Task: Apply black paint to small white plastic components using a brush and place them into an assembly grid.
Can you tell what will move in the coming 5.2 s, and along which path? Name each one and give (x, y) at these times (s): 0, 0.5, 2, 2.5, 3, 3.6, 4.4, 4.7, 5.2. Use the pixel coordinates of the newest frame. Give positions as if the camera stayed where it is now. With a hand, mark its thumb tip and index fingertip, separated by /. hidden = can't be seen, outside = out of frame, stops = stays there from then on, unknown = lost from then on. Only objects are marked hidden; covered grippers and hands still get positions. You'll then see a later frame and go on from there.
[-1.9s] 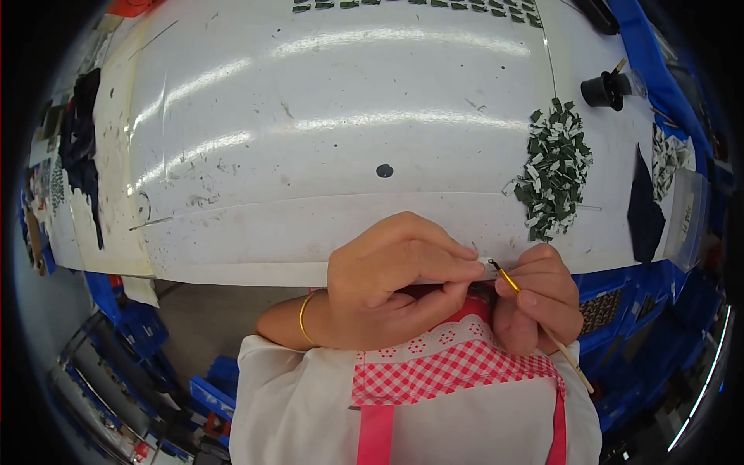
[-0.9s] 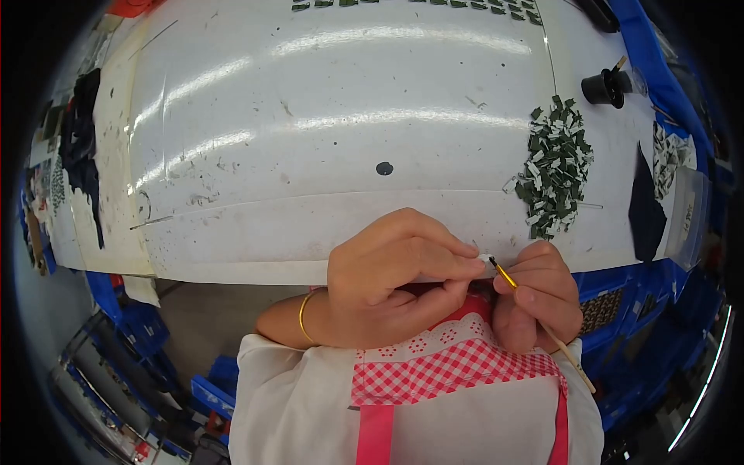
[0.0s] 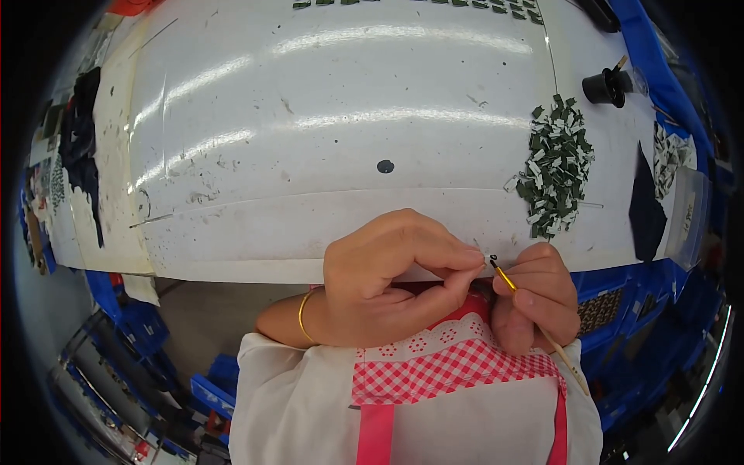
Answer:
thin wooden paintbrush with gold ferrule: (541, 327) (540, 324) (546, 324) (558, 318) (544, 322) (551, 323) (565, 320) stops
small dark green and white plastic component: (489, 258) (489, 259) (491, 258) (488, 252) (489, 256) (489, 255) (410, 291) (406, 375) (245, 88)
left hand: (454, 269)/(470, 261) (454, 268)/(470, 263) (461, 275)/(475, 262) (455, 266)/(469, 254) (456, 270)/(474, 259) (456, 269)/(471, 263) (388, 300)/(389, 278) (367, 356)/(383, 367) (241, 106)/(244, 87)
right hand: (509, 303)/(514, 301) (501, 303)/(511, 298) (514, 308)/(515, 297) (523, 299)/(537, 298) (504, 294)/(516, 299) (526, 314)/(527, 299) (537, 299)/(546, 295) (537, 291)/(549, 286) (534, 287)/(539, 282)

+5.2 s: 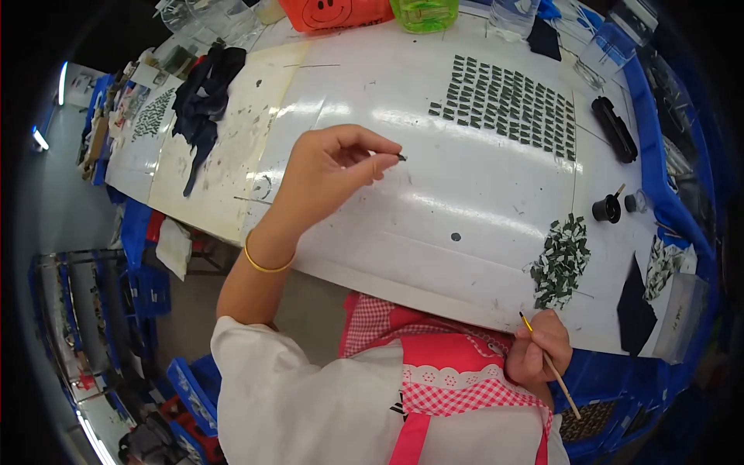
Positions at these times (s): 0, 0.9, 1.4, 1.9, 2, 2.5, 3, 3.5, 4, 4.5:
small dark green and white plastic component: (401, 157) (436, 97) stops
left hand: (388, 164)/(395, 153) (429, 97)/(433, 93) (431, 97)/(433, 94) (424, 88)/(420, 90) (421, 82)/(416, 88) (434, 91)/(430, 93) (434, 97)/(433, 96) (429, 76)/(430, 75) (555, 209)/(586, 205) (533, 229)/(565, 228)
right hand: (531, 344)/(535, 334) (526, 344)/(529, 332) (526, 344)/(529, 331) (525, 342)/(528, 329) (527, 342)/(530, 329) (519, 336)/(521, 331) (519, 337)/(518, 332) (519, 337)/(520, 333) (538, 340)/(542, 335) (534, 337)/(540, 333)

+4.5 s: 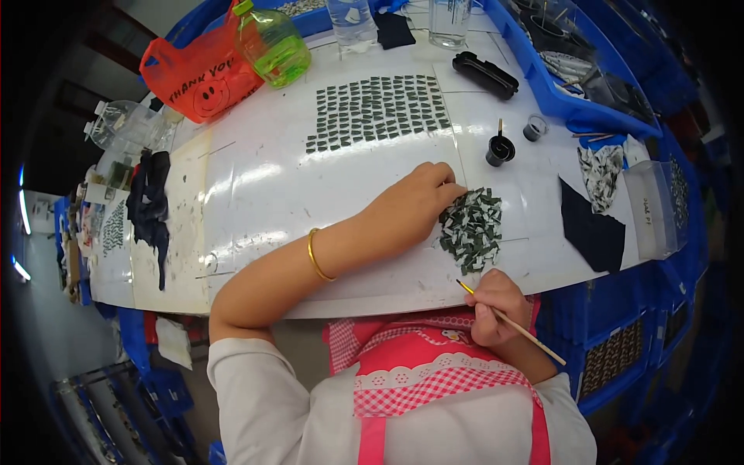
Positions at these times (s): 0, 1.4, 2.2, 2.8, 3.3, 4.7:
thin wooden paintbrush with gold ferrule: (511, 322) (526, 297) (543, 278) (495, 331) (472, 327) hidden
left hand: (434, 207)/(464, 191) (419, 243)/(415, 240) (434, 259)/(431, 256) (416, 293)/(419, 284) (413, 305)/(418, 292) (415, 305)/(416, 296)
right hand: (476, 302)/(474, 296) (491, 281)/(491, 276) (520, 266)/(514, 260) (476, 312)/(471, 304) (462, 324)/(456, 316) unknown

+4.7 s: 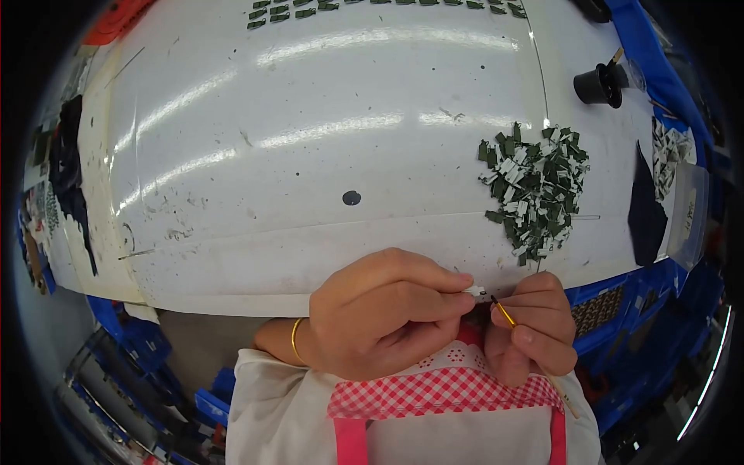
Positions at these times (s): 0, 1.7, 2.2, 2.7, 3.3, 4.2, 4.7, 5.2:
thin wooden paintbrush with gold ferrule: hidden (529, 356) (537, 356) (555, 347) (536, 350) (535, 352) (533, 353) (530, 356)
left hand: (444, 303)/(457, 305) (447, 304)/(455, 310) (442, 300)/(459, 298) (446, 307)/(466, 291) (447, 299)/(477, 286) (447, 300)/(473, 285) (447, 299)/(473, 286) (439, 297)/(463, 289)

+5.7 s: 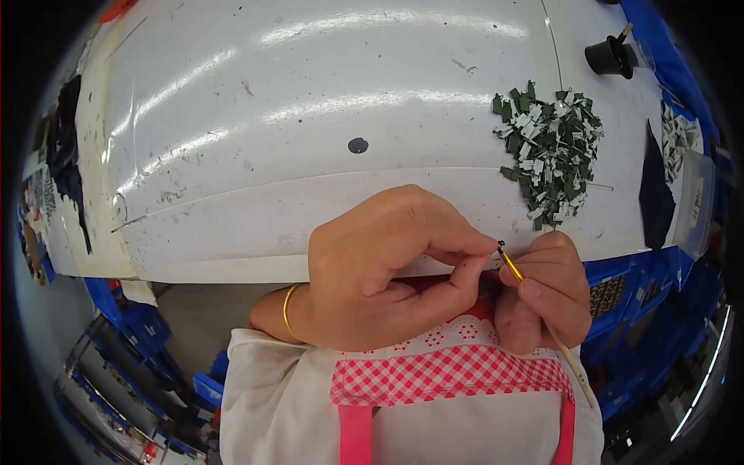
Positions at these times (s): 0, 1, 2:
thin wooden paintbrush with gold ferrule: (546, 325) (569, 320) (550, 325)
left hand: (449, 261)/(478, 249) (464, 269)/(479, 258) (463, 272)/(480, 259)
right hand: (517, 301)/(515, 286) (544, 314)/(546, 303) (529, 310)/(530, 302)

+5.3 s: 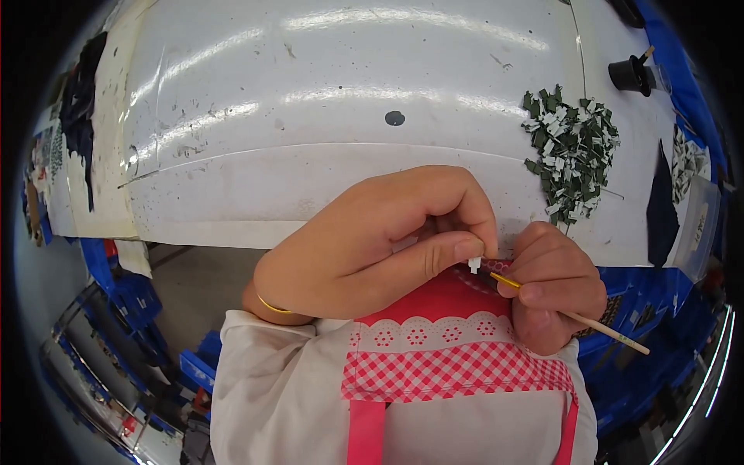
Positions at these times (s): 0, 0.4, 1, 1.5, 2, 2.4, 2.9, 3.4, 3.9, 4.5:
thin wooden paintbrush with gold ferrule: (566, 312) (578, 304) (580, 307) (573, 312) (561, 316) (553, 319) (550, 320) (563, 317) (562, 318) (586, 317)
small dark green and white plastic component: hidden (477, 260) (478, 263) (486, 269) (485, 268) (485, 264) (480, 255) (483, 267) (484, 261) (225, 48)
right hand: (523, 301)/(519, 300) (545, 306)/(543, 297) (549, 312)/(551, 301) (531, 306)/(537, 306) (522, 295)/(526, 302) (522, 299)/(522, 299) (520, 300)/(519, 299) (534, 309)/(536, 306) (532, 313)/(535, 309) (559, 284)/(566, 284)

